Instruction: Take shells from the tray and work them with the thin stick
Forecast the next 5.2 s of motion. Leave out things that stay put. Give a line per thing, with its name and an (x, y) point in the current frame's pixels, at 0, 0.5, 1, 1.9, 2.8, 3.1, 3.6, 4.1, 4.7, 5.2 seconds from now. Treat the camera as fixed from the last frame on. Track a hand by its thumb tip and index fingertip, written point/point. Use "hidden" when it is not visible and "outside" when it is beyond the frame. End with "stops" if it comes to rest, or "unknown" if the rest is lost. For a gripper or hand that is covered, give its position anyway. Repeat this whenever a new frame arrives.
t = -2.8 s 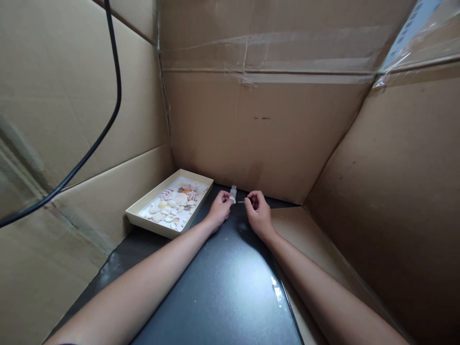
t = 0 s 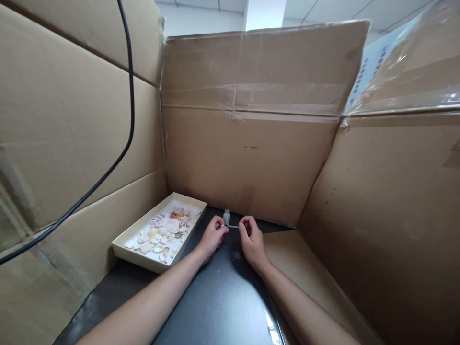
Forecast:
thin brush stick with dark cap: (237, 227) (238, 227) (238, 227) (239, 226) (236, 226) (238, 223) (234, 199) (230, 203) (229, 205) (229, 207)
right hand: (241, 223)/(240, 225) (240, 223)/(240, 225) (242, 222)/(241, 226) (244, 221)/(241, 224) (240, 223)/(238, 225) (241, 221)/(242, 220) (237, 197)/(232, 191) (232, 201)/(228, 195) (231, 202)/(227, 195) (230, 205)/(226, 199)

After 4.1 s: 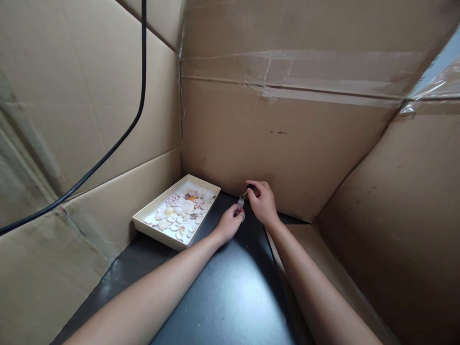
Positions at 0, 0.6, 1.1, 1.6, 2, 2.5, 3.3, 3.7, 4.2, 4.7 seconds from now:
thin brush stick with dark cap: (247, 191) (246, 192) (245, 194) (245, 196) (243, 197) (255, 205) (256, 215) stops
right hand: (250, 189)/(246, 182) (249, 189)/(245, 182) (247, 193)/(242, 185) (244, 197)/(240, 190) (243, 199)/(239, 192) (258, 200)/(258, 196) (258, 212)/(261, 211) stops

